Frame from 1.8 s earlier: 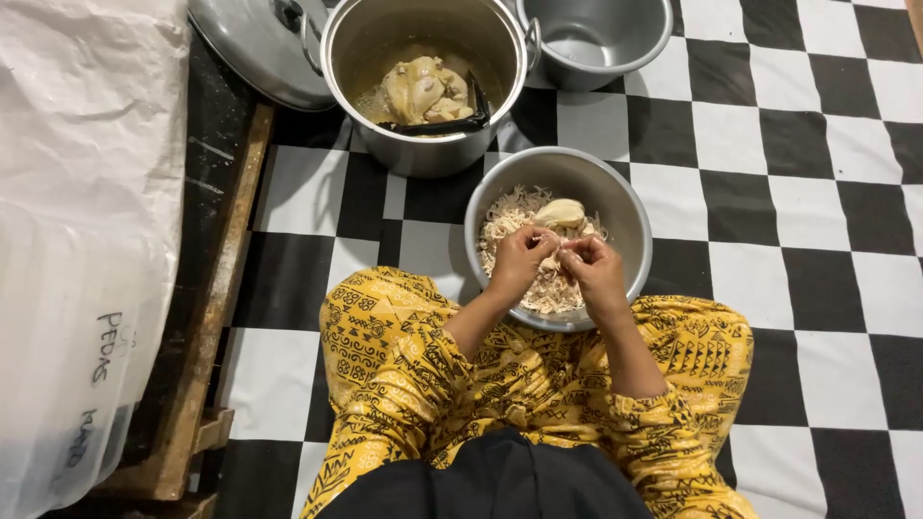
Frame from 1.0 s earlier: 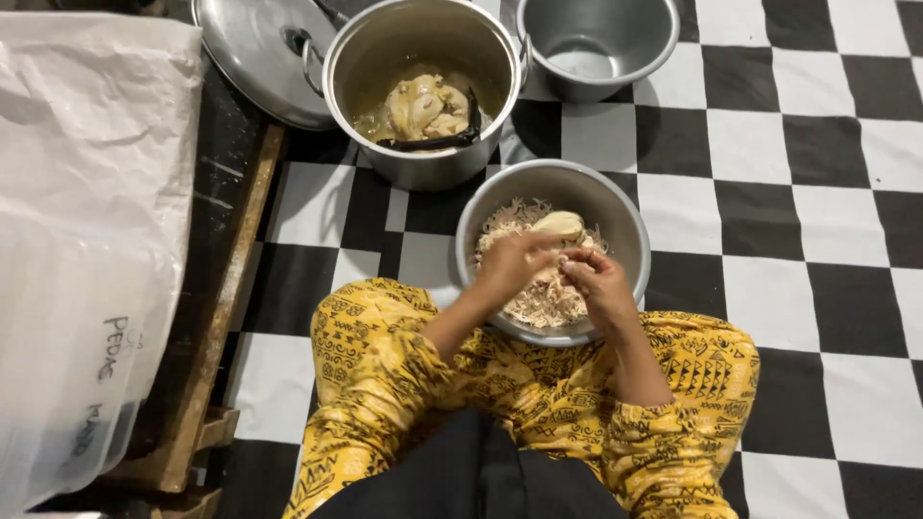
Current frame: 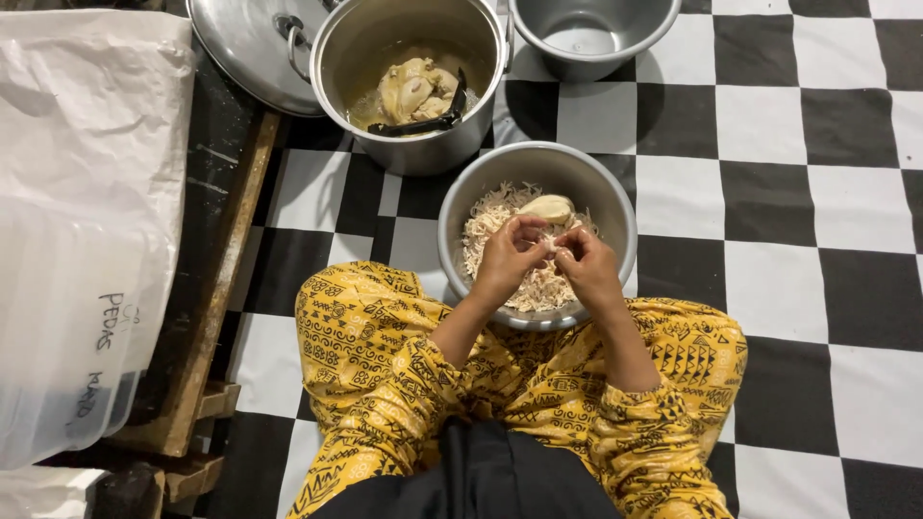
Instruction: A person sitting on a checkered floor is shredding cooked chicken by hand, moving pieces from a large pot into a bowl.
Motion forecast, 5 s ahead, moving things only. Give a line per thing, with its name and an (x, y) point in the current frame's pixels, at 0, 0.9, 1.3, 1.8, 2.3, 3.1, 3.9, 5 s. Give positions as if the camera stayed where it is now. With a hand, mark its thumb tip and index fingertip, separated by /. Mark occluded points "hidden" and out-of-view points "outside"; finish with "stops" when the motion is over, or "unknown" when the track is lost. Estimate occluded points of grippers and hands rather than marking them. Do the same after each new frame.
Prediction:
small piece of cooked chicken: (552, 248) (552, 247) (535, 240) (519, 247) (541, 244) stops
left hand: (550, 246)/(545, 222) (548, 255)/(548, 214) (539, 248)/(543, 220) (532, 261)/(530, 247) (523, 231)/(524, 234) (544, 258)/(541, 245) (533, 258)/(539, 241) (536, 254)/(536, 241)
right hand: (561, 255)/(556, 245) (558, 254)/(553, 244) (573, 244)/(576, 234) (545, 269)/(542, 246) (557, 255)/(558, 241) (557, 255)/(552, 246) (541, 261)/(542, 246) (557, 258)/(547, 250)

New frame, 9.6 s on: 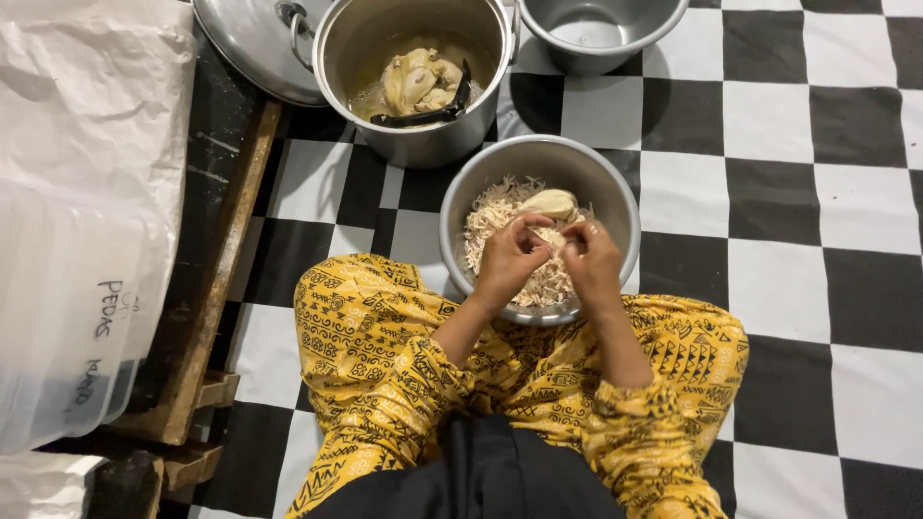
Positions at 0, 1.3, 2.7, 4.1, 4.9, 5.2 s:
small piece of cooked chicken: (549, 239) (550, 252) (499, 231) (526, 243) (514, 239) (528, 246)
left hand: (549, 252)/(552, 225) (559, 266)/(549, 246) (503, 239)/(507, 216) (534, 249)/(530, 234) (527, 250)/(526, 226) (534, 260)/(529, 226)
right hand: (565, 247)/(561, 238) (559, 245)/(570, 232) (546, 264)/(544, 255) (541, 281)/(545, 274) (553, 251)/(557, 240) (560, 256)/(557, 241)

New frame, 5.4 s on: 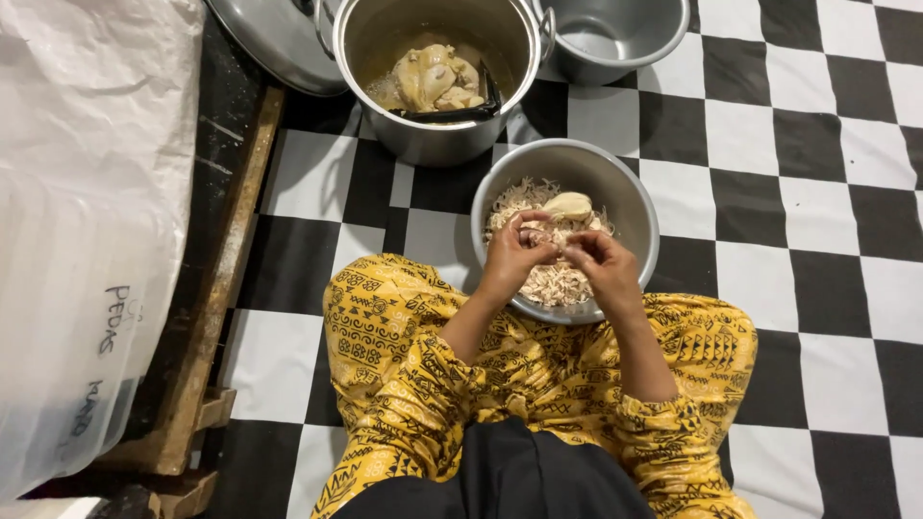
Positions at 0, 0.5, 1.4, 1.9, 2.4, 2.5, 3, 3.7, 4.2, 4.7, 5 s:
left hand: (557, 248)/(545, 215) (548, 248)/(556, 225) (559, 258)/(561, 231) (556, 253)/(558, 234) (545, 252)/(550, 234) (543, 252)/(547, 234) (556, 253)/(558, 229) stops
right hand: (568, 258)/(571, 244) (575, 253)/(575, 241) (584, 249)/(579, 237) (561, 262)/(571, 258) (456, 377)/(429, 326) (536, 391)/(506, 356) (568, 251)/(568, 238) (568, 250)/(566, 239) (575, 241)/(576, 239) (626, 191)/(629, 187) (575, 41)/(564, 18)

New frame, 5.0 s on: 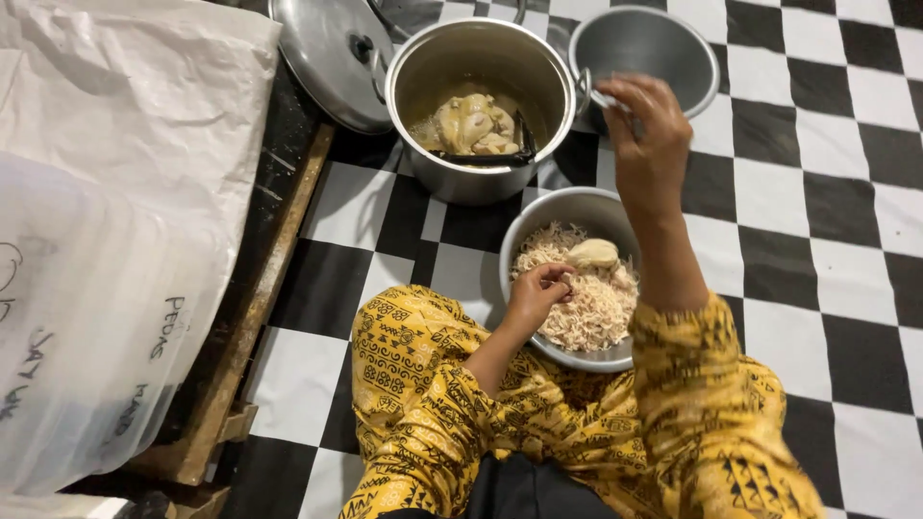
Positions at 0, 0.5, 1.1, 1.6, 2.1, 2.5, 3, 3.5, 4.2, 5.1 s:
small piece of cooked chicken: (567, 280) (573, 280) (584, 282) (587, 287) (585, 282) (584, 285) (585, 284) (584, 286) (594, 284) hidden
ragged chunk of cooked chicken: (625, 277) hidden hidden hidden hidden hidden hidden hidden hidden (605, 277)
left hand: (566, 288)/(573, 273) (569, 290)/(576, 268) (579, 289)/(579, 272) (581, 291)/(581, 282) (580, 288)/(569, 253) (581, 294)/(568, 245) (584, 298)/(576, 248) (577, 292)/(572, 240) (593, 289)/(589, 245) (556, 295)/(556, 280)
right hand: (607, 107)/(599, 87) (575, 296)/(575, 282) (592, 300)/(587, 286) (594, 293)/(588, 280) (603, 290)/(600, 280) (583, 295)/(587, 285) (589, 295)/(587, 285) (585, 295)/(587, 286) (602, 290)/(600, 277) (594, 291)/(613, 271)

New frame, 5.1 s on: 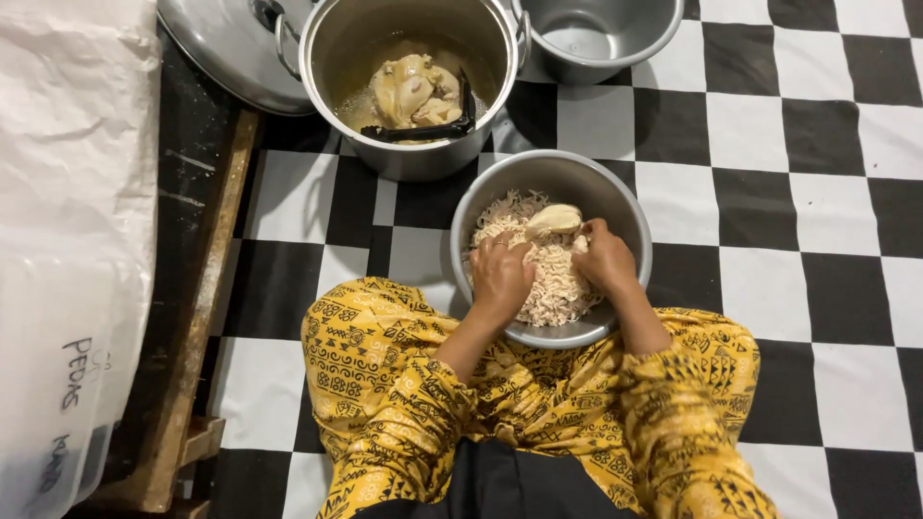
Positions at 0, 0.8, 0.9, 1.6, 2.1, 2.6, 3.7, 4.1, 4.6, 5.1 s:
ragged chunk of cooked chicken: (581, 242) (566, 273) (564, 273) (555, 269) (565, 272) (562, 274) (550, 271) (528, 282) (562, 282) (558, 276)
left hand: (528, 269)/(527, 253) (549, 278)/(552, 255) (547, 276)/(547, 251) (552, 279)/(553, 258) (556, 282)/(560, 263) (554, 287)/(559, 265) (552, 277)/(550, 245) (524, 296)/(520, 294) (555, 290)/(552, 272) (556, 286)/(553, 272)
right hand: (570, 259)/(590, 235) (584, 277)/(585, 251) (567, 283)/(575, 258) (563, 280)/(565, 267) (566, 278)/(570, 266) (570, 279)/(566, 269) (553, 282)/(553, 269) (580, 273)/(573, 264) (558, 289)/(559, 268) (551, 283)/(561, 269)

